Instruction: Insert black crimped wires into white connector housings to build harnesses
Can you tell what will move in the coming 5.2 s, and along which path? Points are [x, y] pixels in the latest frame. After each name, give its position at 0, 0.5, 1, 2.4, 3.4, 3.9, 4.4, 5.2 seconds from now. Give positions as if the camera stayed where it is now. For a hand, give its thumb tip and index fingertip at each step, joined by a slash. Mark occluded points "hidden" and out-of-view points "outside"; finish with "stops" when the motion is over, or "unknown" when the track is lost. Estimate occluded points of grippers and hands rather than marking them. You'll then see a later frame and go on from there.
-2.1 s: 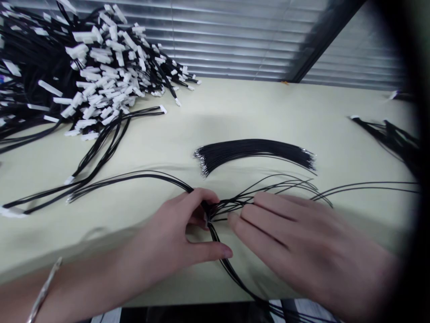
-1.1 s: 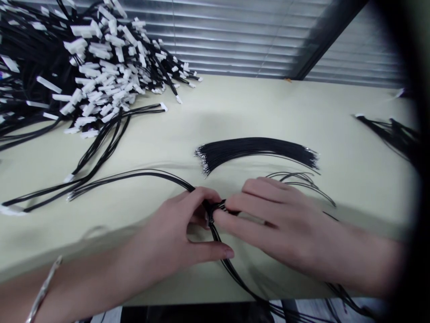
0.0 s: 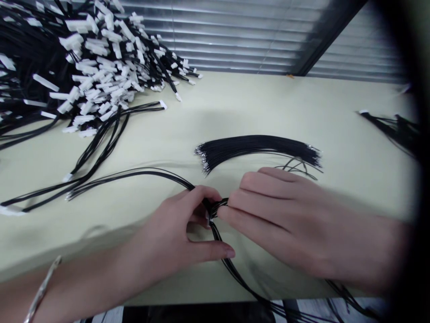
black wire harness with white connectors: [211, 212] [211, 212] [211, 212] [211, 212] [209, 212] [211, 212] [209, 215] [237, 185]
left hand: [234, 248]/[222, 205] [237, 247]/[224, 204] [236, 248]/[224, 203] [237, 252]/[222, 205] [233, 249]/[224, 208] [228, 250]/[220, 206] [218, 254]/[219, 204] [255, 198]/[231, 148]
right hand: [240, 217]/[228, 224] [242, 215]/[225, 222] [237, 217]/[223, 222] [232, 224]/[230, 225] [241, 229]/[228, 231] [270, 215]/[249, 219] unknown

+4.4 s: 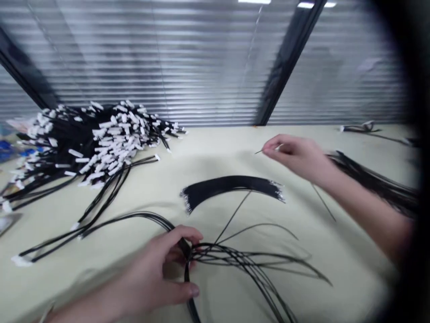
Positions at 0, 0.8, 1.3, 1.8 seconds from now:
black wire harness with white connectors: [190, 252] [186, 224] [229, 227] [297, 177]
left hand: [195, 291]/[199, 241] [191, 231]/[186, 201] [218, 227]/[227, 213] unknown

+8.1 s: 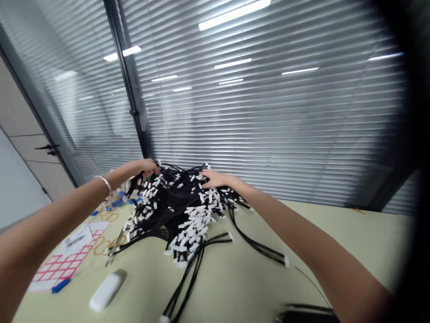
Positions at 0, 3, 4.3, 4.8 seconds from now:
black wire harness with white connectors: [252, 242] [252, 242] [253, 209] [215, 253]
bunch of black harnesses with white connectors: [140, 179] outside [182, 285] [182, 285]
black wire harness with white connectors: [190, 283] outside outside outside
left hand: [164, 150]/[164, 152] [166, 260]/[161, 280] unknown
right hand: [201, 183]/[200, 177] outside/[196, 321] [282, 216]/[283, 208] [224, 258]/[217, 245]

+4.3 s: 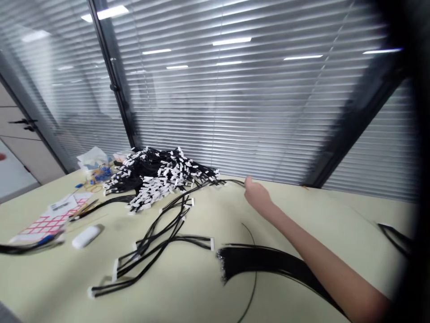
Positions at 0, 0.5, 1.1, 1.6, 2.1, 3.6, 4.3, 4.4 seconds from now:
black wire harness with white connectors: [218, 182] [170, 205] outside outside outside outside stops
single black crimped wire: [256, 276] [256, 276] [256, 282] [274, 302] hidden outside stops
right hand: [240, 187]/[243, 181] [178, 209]/[176, 201] outside outside/[256, 322] unknown

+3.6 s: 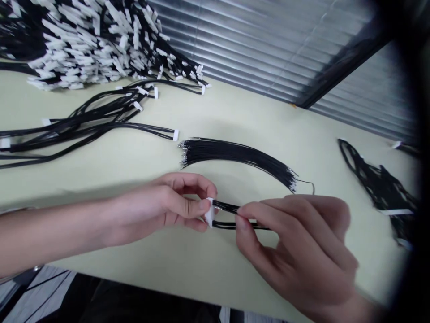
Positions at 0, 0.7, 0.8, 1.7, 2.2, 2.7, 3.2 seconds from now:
black wire harness with white connectors: [227, 216] [225, 218] [225, 217] [257, 218] [252, 219] [250, 216] [235, 204]
single black crimped wire: hidden hidden hidden hidden [237, 167] [273, 172] [268, 206]
left hand: [215, 208]/[216, 199] [216, 207]/[217, 202] [215, 207]/[216, 202] [226, 207]/[212, 206] [226, 210]/[212, 208] [215, 205]/[211, 200] [213, 197]/[212, 191]
right hand: [240, 212]/[240, 223] [237, 211]/[238, 228] [236, 213]/[238, 227] [242, 169]/[233, 156] [223, 167]/[217, 169] [256, 172]/[253, 174] [251, 198]/[251, 212]

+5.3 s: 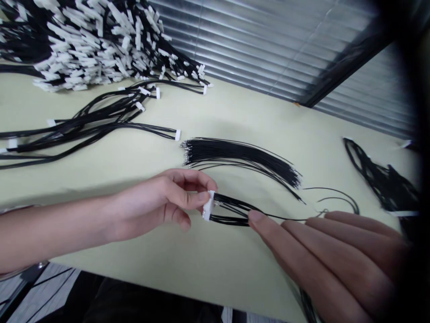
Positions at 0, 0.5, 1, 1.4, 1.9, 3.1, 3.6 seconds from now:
black wire harness with white connectors: [235, 212] [235, 212] [232, 213] [235, 215] [233, 214] [225, 219] [255, 261]
left hand: [216, 199]/[217, 194] [215, 200]/[216, 194] [215, 200]/[216, 195] [215, 200]/[216, 195] [216, 201]/[215, 196] [217, 205]/[216, 200] [224, 220]/[221, 218]

